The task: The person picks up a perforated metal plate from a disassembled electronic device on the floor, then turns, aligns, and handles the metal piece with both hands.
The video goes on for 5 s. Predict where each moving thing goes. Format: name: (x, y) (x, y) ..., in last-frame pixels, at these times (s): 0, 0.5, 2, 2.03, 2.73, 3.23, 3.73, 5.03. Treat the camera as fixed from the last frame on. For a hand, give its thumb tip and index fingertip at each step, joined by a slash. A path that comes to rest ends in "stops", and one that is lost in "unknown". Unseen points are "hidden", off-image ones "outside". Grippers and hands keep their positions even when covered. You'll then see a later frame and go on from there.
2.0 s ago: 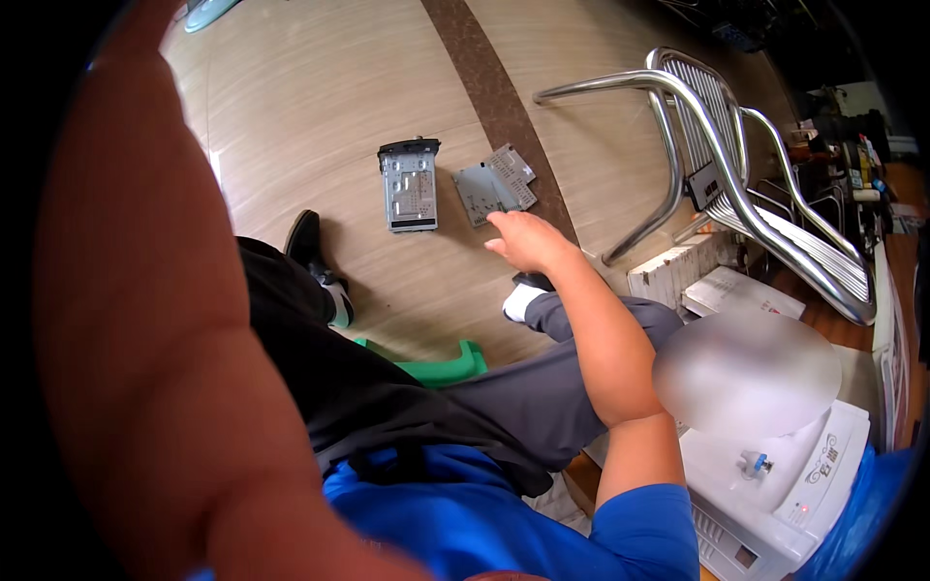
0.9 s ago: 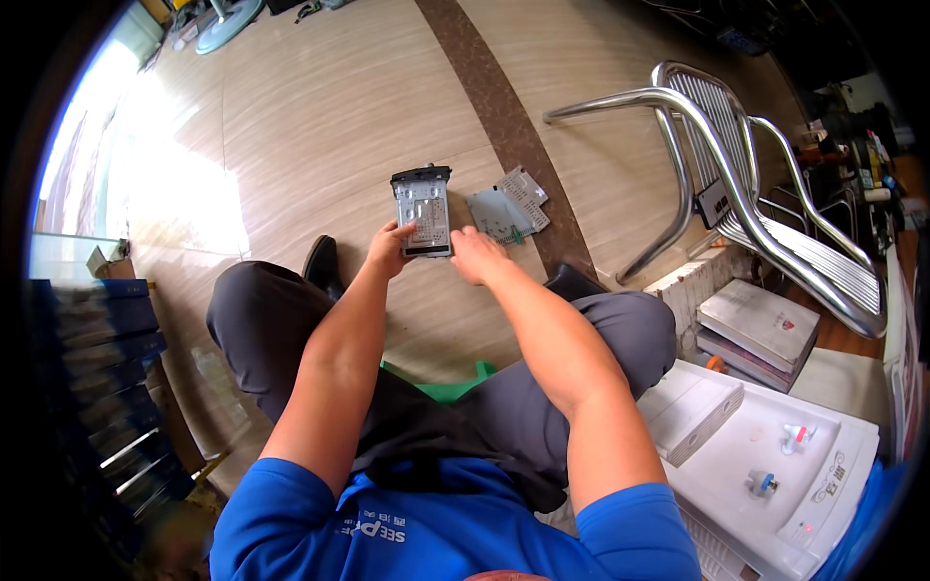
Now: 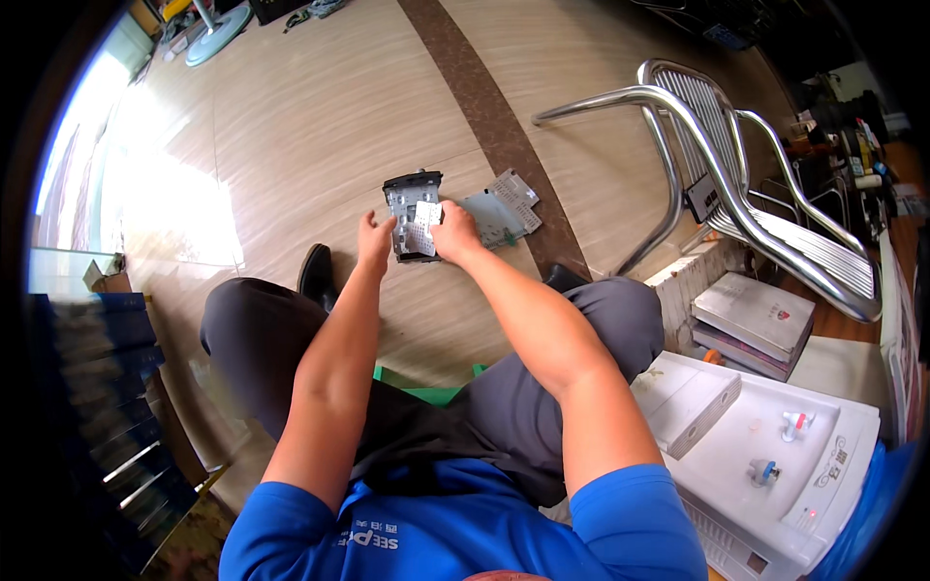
perforated metal plate: (426, 227) (500, 174) (560, 89) (562, 93) (574, 132) (581, 127) (534, 104) (434, 113)
left hand: (397, 216)/(383, 207) (462, 170)/(463, 138) (425, 149)/(444, 152) (425, 150)/(443, 153) (430, 168)/(443, 168) (434, 175)/(448, 174) (439, 175)/(453, 178) (453, 167)/(462, 179)
right hand: (431, 225)/(438, 211) (451, 141)/(444, 139) (471, 149)/(462, 154) (472, 148)/(462, 153) (469, 155)/(461, 160) (476, 155)/(470, 165) (481, 160)/(473, 164) (490, 166)/(482, 169)

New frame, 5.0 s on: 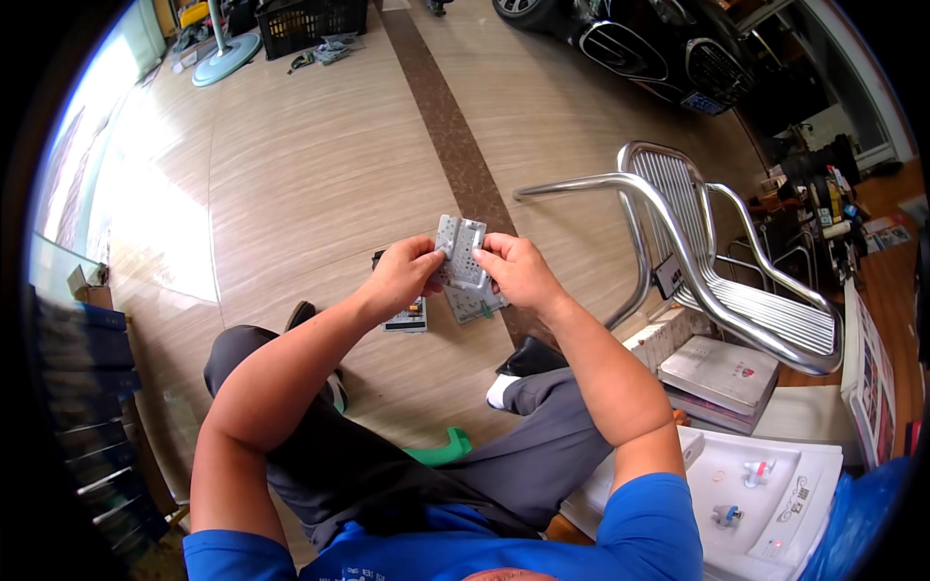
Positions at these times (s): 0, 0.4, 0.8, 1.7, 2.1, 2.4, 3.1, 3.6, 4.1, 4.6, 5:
left hand: (441, 249)/(448, 260) (442, 248)/(449, 259) (443, 249)/(448, 260) (449, 266)/(452, 257) (445, 262)/(457, 253) (440, 263)/(456, 251) (446, 278)/(460, 246) (452, 277)/(457, 248) (453, 274)/(456, 251) (453, 265)/(457, 262) (453, 265)/(456, 261)

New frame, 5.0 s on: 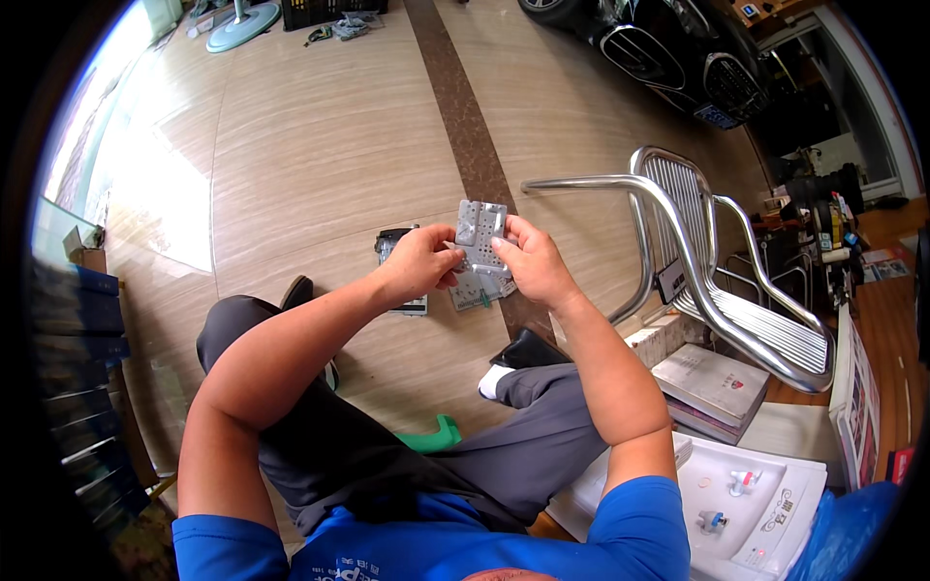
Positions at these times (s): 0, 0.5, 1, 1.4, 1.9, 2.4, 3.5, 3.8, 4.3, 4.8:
perforated metal plate: (481, 234) (482, 235) (476, 239) (469, 245) (469, 245) (473, 243) (479, 237) (475, 235) (463, 228) (457, 218)
left hand: (462, 250)/(465, 246) (462, 249)/(465, 250) (450, 218)/(458, 226) (456, 222)/(454, 234) (458, 233)/(454, 232) (447, 215)/(456, 228) (455, 232)/(465, 226) (463, 234)/(470, 224) (469, 236)/(471, 217) (451, 223)/(461, 191)

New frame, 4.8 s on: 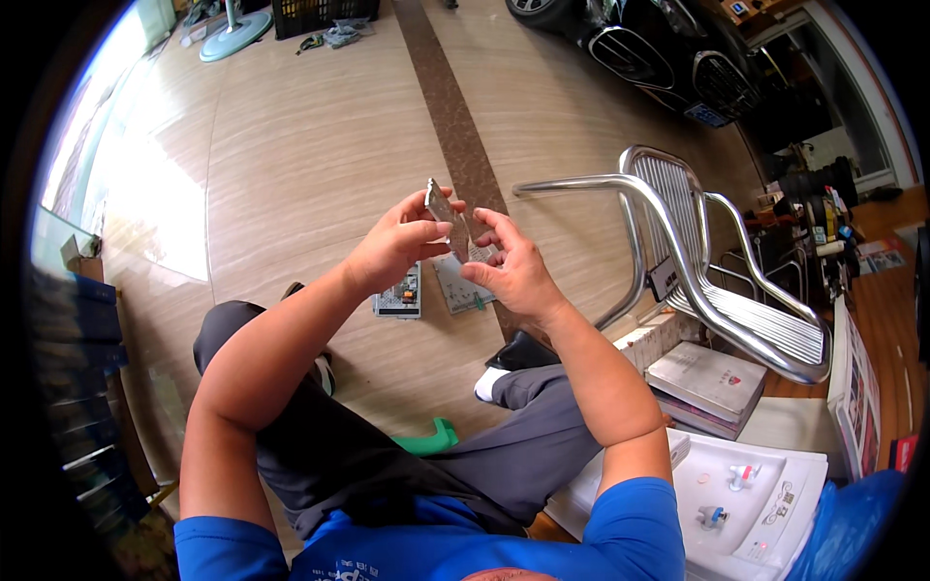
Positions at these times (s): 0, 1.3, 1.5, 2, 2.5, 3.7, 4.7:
perforated metal plate: (448, 221) (469, 217) (453, 210) (437, 199) (423, 201) (452, 262) (467, 225)
left hand: (442, 225)/(451, 194) (447, 239)/(457, 232) (432, 232)/(439, 223) (431, 211)/(442, 206) (430, 220)/(426, 199) (434, 274)/(457, 242) (438, 239)/(435, 208)
right hand: (459, 271)/(477, 213) (471, 260)/(496, 197) (458, 255)/(479, 200) (447, 259)/(455, 213) (439, 268)/(451, 217) (462, 268)/(458, 254) (470, 259)/(479, 230)

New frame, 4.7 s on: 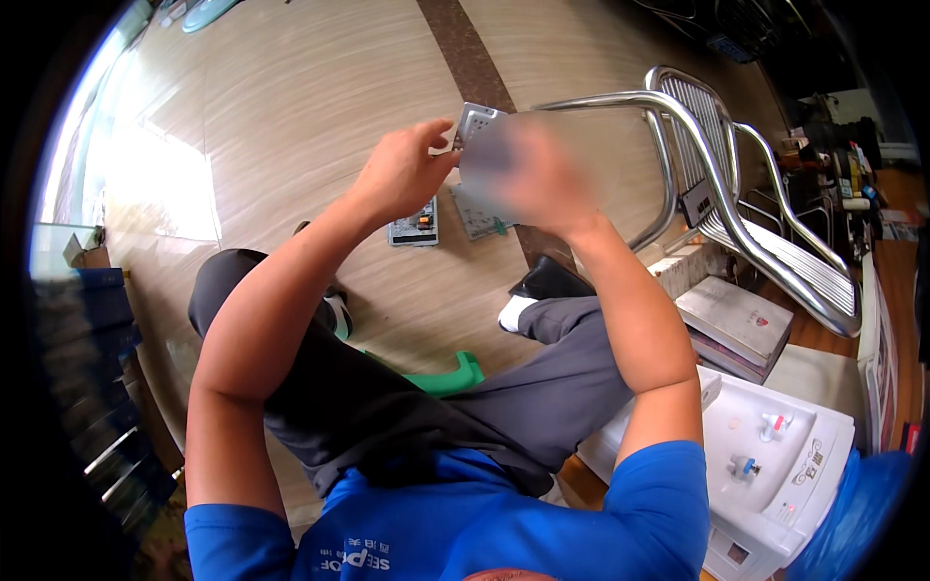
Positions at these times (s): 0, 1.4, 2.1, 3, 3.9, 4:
perforated metal plate: (482, 138) (479, 133) (482, 128) (495, 175) (476, 203) (477, 200)
left hand: (451, 155)/(446, 123) (444, 138)/(448, 127) (448, 134)/(453, 126) (447, 164)/(465, 122) (443, 254)/(469, 194) (443, 250)/(466, 192)
right hand: (489, 175)/(497, 143) (519, 162)/(538, 114) (502, 175)/(533, 110) (516, 193)/(525, 154) (512, 190)/(484, 174) (509, 187)/(484, 171)

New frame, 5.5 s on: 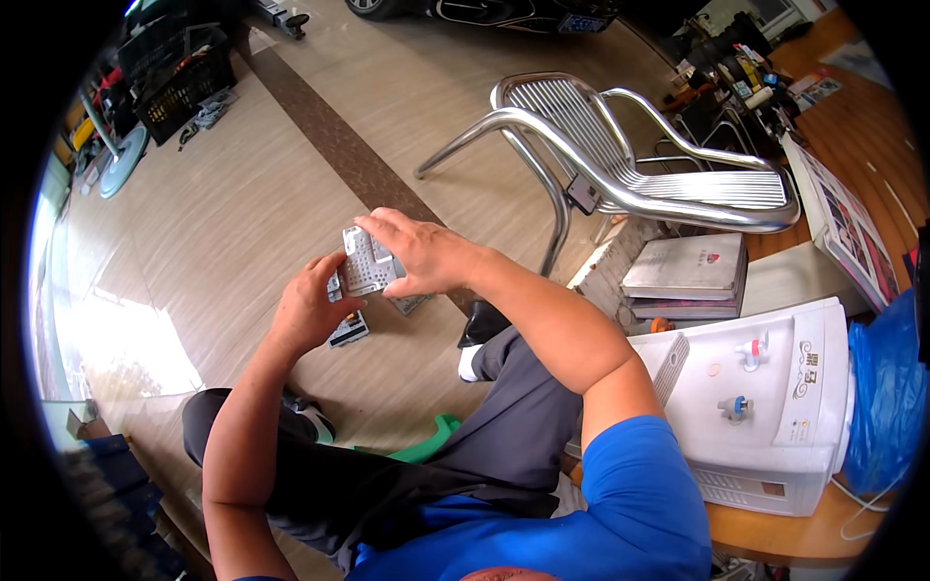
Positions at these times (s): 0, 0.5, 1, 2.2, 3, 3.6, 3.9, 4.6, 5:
perforated metal plate: (368, 261) (372, 259) (368, 271) (370, 281) (367, 255) (366, 250) (368, 259) (344, 257) (339, 258)
left hand: (355, 306)/(345, 258) (347, 297)/(338, 257) (360, 312)/(356, 252) (374, 322)/(357, 258) (371, 298)/(359, 245) (369, 303)/(354, 242) (344, 265)/(355, 254) (318, 245)/(350, 229) (306, 240)/(349, 226)
right hand: (393, 291)/(362, 219) (398, 283)/(369, 211) (393, 299)/(359, 228) (386, 308)/(353, 235) (368, 299)/(368, 206) (367, 298)/(365, 193) (369, 303)/(360, 202) (370, 307)/(363, 205) (370, 312)/(357, 211)

